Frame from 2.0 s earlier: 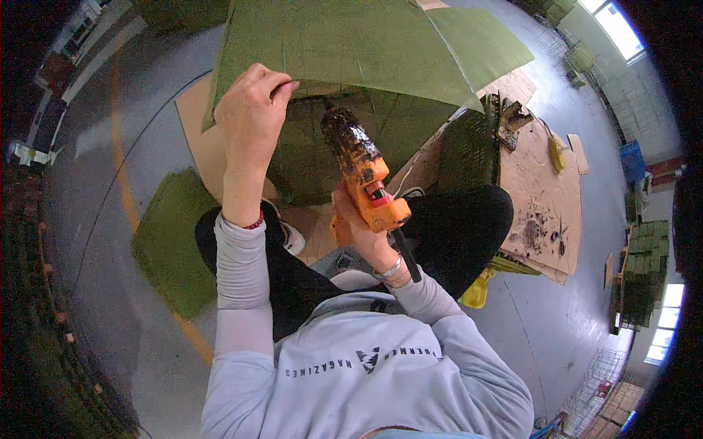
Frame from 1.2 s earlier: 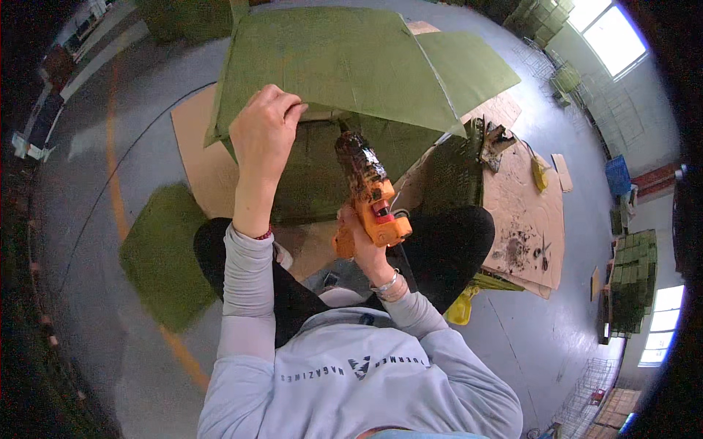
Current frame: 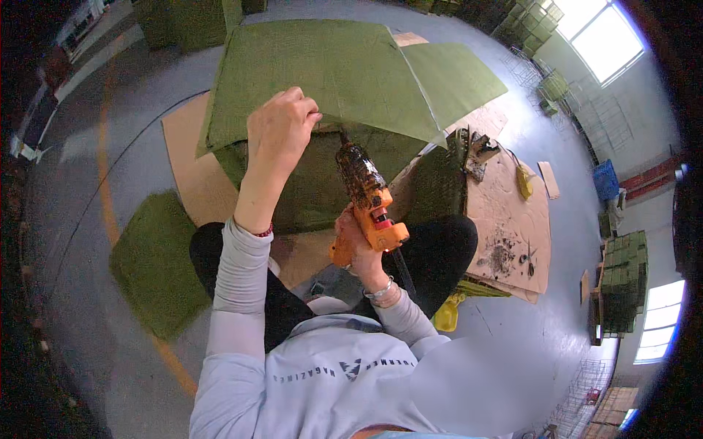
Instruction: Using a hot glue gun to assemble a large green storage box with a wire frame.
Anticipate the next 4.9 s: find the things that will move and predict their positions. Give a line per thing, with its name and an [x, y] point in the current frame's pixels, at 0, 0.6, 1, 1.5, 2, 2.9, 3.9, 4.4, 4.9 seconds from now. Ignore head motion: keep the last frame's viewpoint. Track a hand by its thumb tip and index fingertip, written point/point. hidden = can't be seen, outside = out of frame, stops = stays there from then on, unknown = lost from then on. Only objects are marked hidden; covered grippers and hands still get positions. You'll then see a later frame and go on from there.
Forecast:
orange hot glue gun: [369, 204] [390, 205] [388, 205] [371, 207] [383, 207] [394, 205] [390, 204] [411, 200] [430, 198]
left hand: [314, 113]/[310, 113] [327, 114]/[321, 111] [327, 115]/[319, 112] [326, 115]/[320, 114] [328, 115]/[320, 112] [332, 115]/[326, 115] [339, 114]/[333, 114] [356, 115]/[347, 113] [364, 112]/[357, 111]
right hand: [340, 225]/[347, 210] [364, 216]/[366, 210] [361, 217]/[364, 211] [344, 224]/[348, 216] [353, 224]/[362, 210] [365, 222]/[373, 209] [362, 224]/[371, 206] [387, 215]/[392, 207] [399, 217]/[409, 200]

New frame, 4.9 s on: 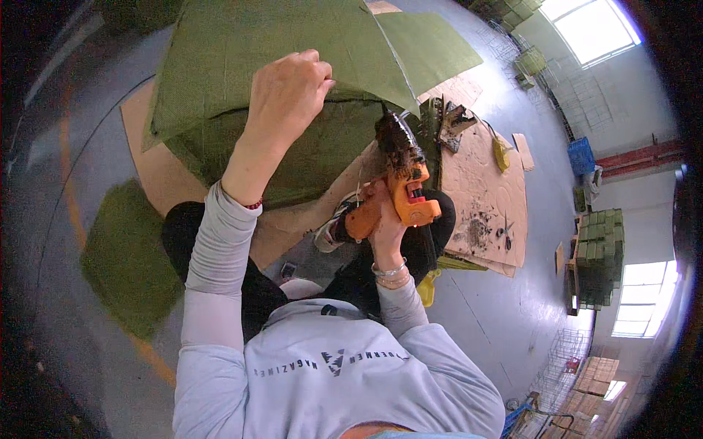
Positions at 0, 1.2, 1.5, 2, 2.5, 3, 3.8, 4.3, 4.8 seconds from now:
orange hot glue gun: [403, 173] [438, 171] [437, 172] [440, 170] [433, 174] [427, 176] [420, 176] [412, 176] [404, 177]
large green fabric storage box: [280, 79] [250, 124] stops
left hand: [328, 80]/[321, 79] [340, 90]/[341, 54] [336, 88]/[344, 54] [328, 85]/[338, 55] [330, 76]/[336, 54] [327, 84]/[340, 54] [336, 76]/[339, 41] [324, 79]/[344, 51] [328, 80]/[339, 53]
right hand: [369, 194]/[380, 175] [416, 175]/[423, 164] [415, 173]/[421, 164] [419, 174]/[426, 164] [412, 179]/[420, 169] [399, 183]/[412, 167] [395, 183]/[402, 173] [388, 186]/[394, 175] [379, 187]/[384, 176]

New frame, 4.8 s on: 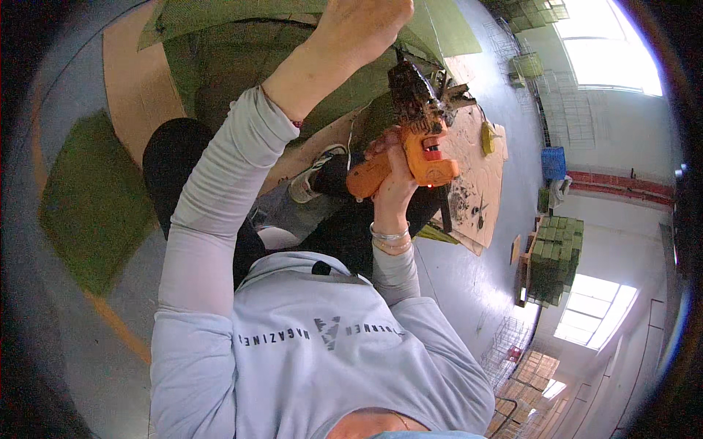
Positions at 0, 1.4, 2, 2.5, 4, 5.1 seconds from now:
orange hot glue gun: [420, 134] [427, 133] [417, 133] [406, 129] [444, 124] [460, 134]
large green fabric storage box: [275, 38] [286, 39] [294, 38] [297, 39] [336, 16] [324, 10]
left hand: [378, 18]/outside [375, 12]/[373, 5] [367, 1]/outside [351, 11]/[344, 7] [368, 60]/[366, 67] [405, 74]/[399, 91]
right hand: [393, 139]/[398, 129] [400, 136]/[408, 130] [386, 145]/[395, 135] [379, 140]/[385, 132] [452, 123]/[442, 120] [417, 76]/[411, 77]

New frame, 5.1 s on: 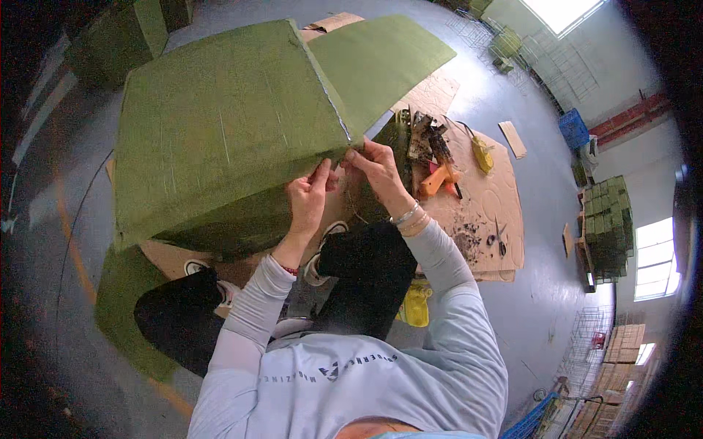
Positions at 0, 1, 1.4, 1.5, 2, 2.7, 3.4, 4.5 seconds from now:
left hand: [329, 162]/[336, 177] [328, 155]/[327, 170] [318, 158]/[321, 169] [310, 160]/[316, 175] [308, 161]/[309, 182] [275, 173]/[283, 186] [275, 173]/[280, 195] [255, 186]/[262, 206]
right hand: [348, 152]/[345, 155] [342, 151]/[338, 153] [339, 147]/[335, 150] [340, 146]/[335, 148] [348, 148]/[341, 150] [311, 163]/[303, 170] [297, 165]/[293, 173] [276, 175]/[272, 191]

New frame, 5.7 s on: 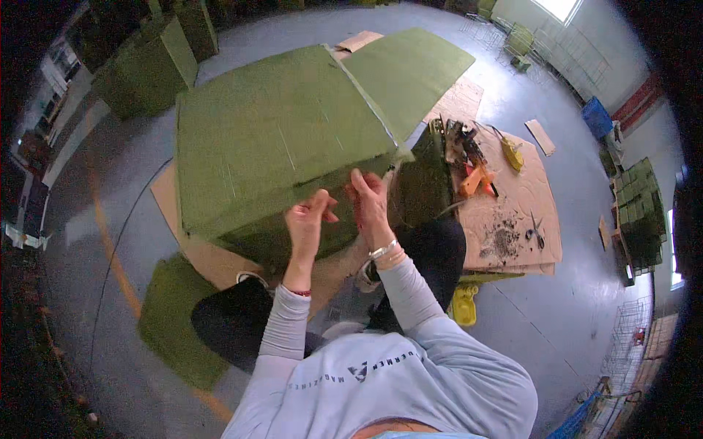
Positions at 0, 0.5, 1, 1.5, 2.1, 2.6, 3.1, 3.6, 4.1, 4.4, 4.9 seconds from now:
large green fabric storage box: [281, 151] [279, 140] [282, 139] [277, 151] [275, 151] [274, 156] [270, 155] [266, 155] stops
left hand: [320, 191]/[327, 204] [329, 193]/[330, 209] [327, 193]/[331, 212] [302, 203]/[311, 214] [291, 206]/[302, 219] [276, 209]/[286, 221] [274, 211]/[283, 222] [256, 218]/[266, 232] [240, 218]/[253, 230] [243, 223]/[253, 233] [231, 227]/[241, 237]
right hand: [353, 172]/[349, 184] [344, 183]/[351, 203] [355, 180]/[357, 196] [359, 174]/[357, 187] [322, 191]/[324, 210] [295, 198]/[295, 216] [290, 201]/[295, 221] [275, 207]/[278, 225] [262, 209]/[267, 227] [261, 215]/[264, 230] [245, 219]/[247, 232]

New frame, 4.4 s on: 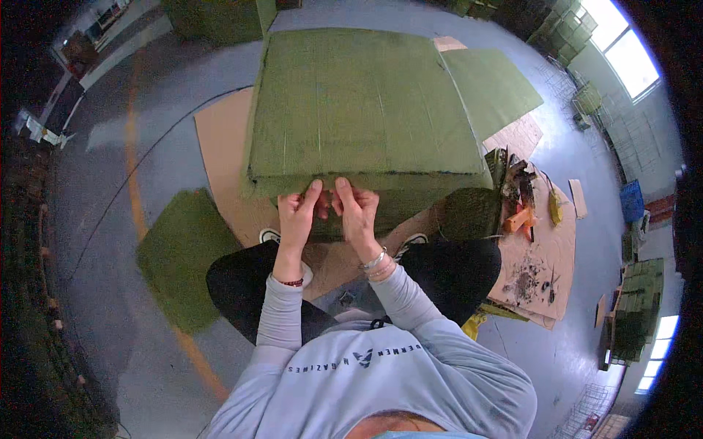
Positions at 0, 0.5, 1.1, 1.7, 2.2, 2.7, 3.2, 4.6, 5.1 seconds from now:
large green fabric storage box: [360, 125] [359, 123] [359, 124] [350, 123] [354, 119] [396, 132] [404, 135] [343, 135] [362, 136]
left hand: [319, 181]/[323, 195] [302, 181]/[307, 194] [284, 179]/[293, 196] [272, 183]/[279, 199] [240, 181]/[246, 173] [315, 192]/[315, 181] [298, 48]/[288, 55] [260, 40]/[262, 54] [246, 75]/[266, 58]
right hand: [339, 180]/[335, 195] [321, 178]/[318, 192] [305, 176]/[303, 192] [295, 185]/[294, 193] [365, 186]/[349, 189] [477, 165]/[467, 161] [479, 162]/[469, 158] [454, 107]/[450, 124] [460, 95]/[448, 97]

